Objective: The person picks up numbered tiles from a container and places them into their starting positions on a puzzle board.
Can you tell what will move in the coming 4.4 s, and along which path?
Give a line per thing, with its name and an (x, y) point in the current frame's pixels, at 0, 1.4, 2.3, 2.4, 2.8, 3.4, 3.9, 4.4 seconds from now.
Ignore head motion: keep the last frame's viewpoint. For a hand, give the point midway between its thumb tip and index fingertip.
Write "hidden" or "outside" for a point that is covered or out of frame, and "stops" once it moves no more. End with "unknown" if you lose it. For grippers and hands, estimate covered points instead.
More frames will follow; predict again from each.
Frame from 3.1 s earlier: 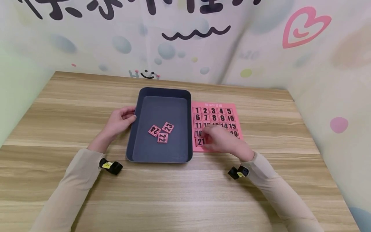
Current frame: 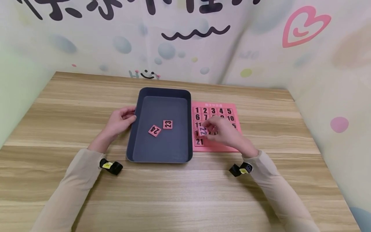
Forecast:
pink number 22 tile: (203, 131) (208, 138) (209, 142) stops
pink number 23 tile: (168, 124) (168, 124) (168, 124) (168, 124) (168, 124) (168, 124) (167, 124) (175, 120)
right hand: (203, 133) (208, 141) (209, 143) (208, 143) (192, 124) (166, 122) (165, 124) (174, 120)

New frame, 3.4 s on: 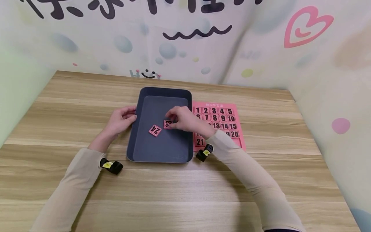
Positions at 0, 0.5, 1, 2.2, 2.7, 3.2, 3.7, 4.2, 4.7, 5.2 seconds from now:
pink number 23 tile: (168, 124) (168, 123) (176, 120) (212, 131) (212, 134) (216, 137) (219, 141) stops
right hand: (167, 122) (166, 124) (174, 120) (209, 132) (212, 134) (217, 139) (222, 144) (220, 144) (220, 143) (217, 137)

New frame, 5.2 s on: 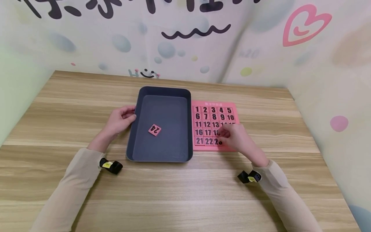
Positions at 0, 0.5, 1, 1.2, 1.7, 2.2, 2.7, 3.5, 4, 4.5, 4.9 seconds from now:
pink number 24 tile: (155, 130) (155, 130) (155, 130) (155, 130) (154, 130) (153, 129) (158, 119) (202, 119) (216, 131) stops
right hand: (216, 136) (184, 119) (157, 117) (152, 120) (155, 131) (155, 132) (158, 121) (203, 122) (216, 133) stops

